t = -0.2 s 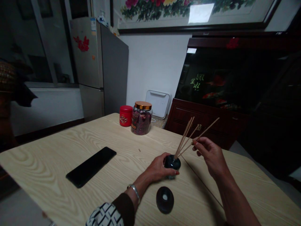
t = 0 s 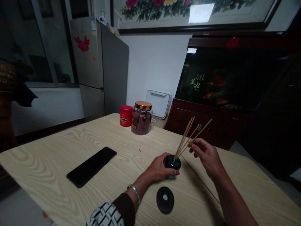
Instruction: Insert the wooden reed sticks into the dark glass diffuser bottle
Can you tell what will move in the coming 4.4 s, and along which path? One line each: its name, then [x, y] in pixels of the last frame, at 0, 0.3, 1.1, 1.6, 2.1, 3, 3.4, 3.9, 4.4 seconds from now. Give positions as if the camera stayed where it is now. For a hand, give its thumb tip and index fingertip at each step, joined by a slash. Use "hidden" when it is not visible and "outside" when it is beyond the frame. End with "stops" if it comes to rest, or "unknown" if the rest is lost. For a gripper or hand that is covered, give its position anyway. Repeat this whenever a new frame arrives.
wooden reed stick: [201, 180] [201, 180] [201, 180] [193, 170] [196, 163] [207, 135] [197, 136] [186, 140] hidden
right hand: [190, 143]/[190, 145] [185, 147]/[185, 148] [199, 170]/[198, 170] [199, 175]/[198, 173] unknown

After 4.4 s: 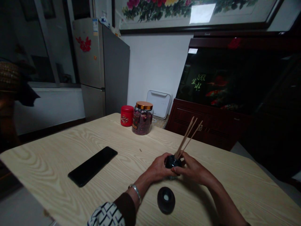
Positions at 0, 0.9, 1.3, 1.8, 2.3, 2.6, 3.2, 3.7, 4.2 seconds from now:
dark glass diffuser bottle: [174, 164] [175, 153] [175, 153] [175, 153] [175, 153] [175, 153] [175, 153] [171, 162] [170, 164]
bunch of wooden reed sticks: [187, 137] [187, 137] [187, 137] [187, 137] [187, 137] [187, 137] [187, 137] [187, 139] [215, 139]
left hand: [179, 177]/[176, 158] [174, 167]/[171, 157] [172, 172]/[170, 171] [173, 147]/[173, 126] [153, 155]/[155, 121] [155, 163]/[156, 124] [165, 155]/[164, 152] [174, 175]/[171, 151] [177, 179]/[173, 159]
right hand: [176, 168]/[176, 159] [180, 158]/[182, 158] [182, 172]/[186, 181] [232, 148]/[220, 127] outside/[267, 128] [287, 194]/[250, 134] [180, 150]/[183, 144] [170, 155]/[172, 150] [212, 148]/[212, 156]

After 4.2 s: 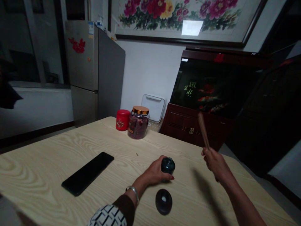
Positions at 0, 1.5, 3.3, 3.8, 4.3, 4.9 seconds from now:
round dark bottle cap: [164, 202] [174, 182] [172, 157] stops
bunch of wooden reed sticks: [206, 143] [202, 191] stops
right hand: [204, 151]/[204, 158] [174, 193]/[170, 172] [175, 165]/[180, 142] [176, 167]/[180, 143] [179, 162]/[179, 142] [170, 163]/[168, 150]

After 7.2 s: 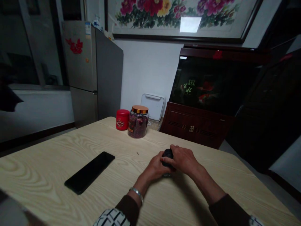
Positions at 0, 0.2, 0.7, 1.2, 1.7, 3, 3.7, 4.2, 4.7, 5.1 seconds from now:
round dark bottle cap: [168, 154] [168, 155] [169, 156] [169, 154] [179, 152] [170, 200] stops
wooden reed stick: hidden hidden hidden hidden hidden [200, 142] [181, 140] [176, 139] stops
right hand: [162, 157]/[170, 152] [168, 163]/[164, 150] [168, 164]/[161, 146] [165, 163]/[164, 147] [177, 158]/[179, 149] [196, 145]/[196, 148] [174, 150]/[176, 152] [193, 160]/[194, 163] [193, 172]/[193, 174] [192, 170]/[193, 173]

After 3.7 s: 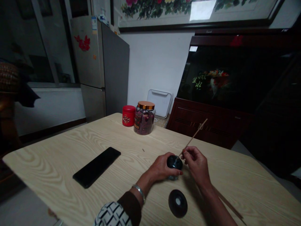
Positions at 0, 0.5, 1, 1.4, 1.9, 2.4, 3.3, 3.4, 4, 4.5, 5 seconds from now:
wooden reed stick: [192, 139] [186, 138] stops
wooden reed stick: hidden hidden hidden [199, 171] [210, 164] [207, 139] [190, 141] stops
wooden reed stick: hidden hidden hidden hidden hidden hidden hidden hidden [193, 168] [203, 167] [216, 144]
right hand: [184, 150]/[185, 152] [205, 162]/[205, 164] [203, 174]/[204, 177] [203, 172]/[204, 175] [213, 156]/[214, 153] [206, 138]/[210, 138] [199, 150]/[197, 152] [197, 159]/[199, 161] [198, 171]/[199, 172] [199, 161]/[199, 162] [220, 141]/[221, 141]

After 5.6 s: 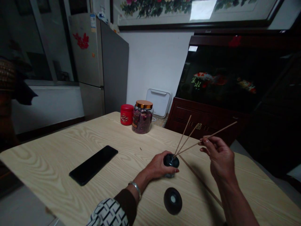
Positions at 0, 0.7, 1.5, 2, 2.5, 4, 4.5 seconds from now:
wooden reed stick: [207, 138] [190, 140] [191, 140] [191, 140] [191, 140] hidden hidden
wooden reed stick: hidden hidden [191, 170] [202, 160] [209, 141] [188, 140] [188, 140]
right hand: [204, 139]/[205, 139] [184, 146]/[184, 147] [197, 173]/[196, 173] [200, 153]/[199, 152] [212, 139]/[213, 138] [191, 160]/[190, 160] [197, 174]/[195, 174]

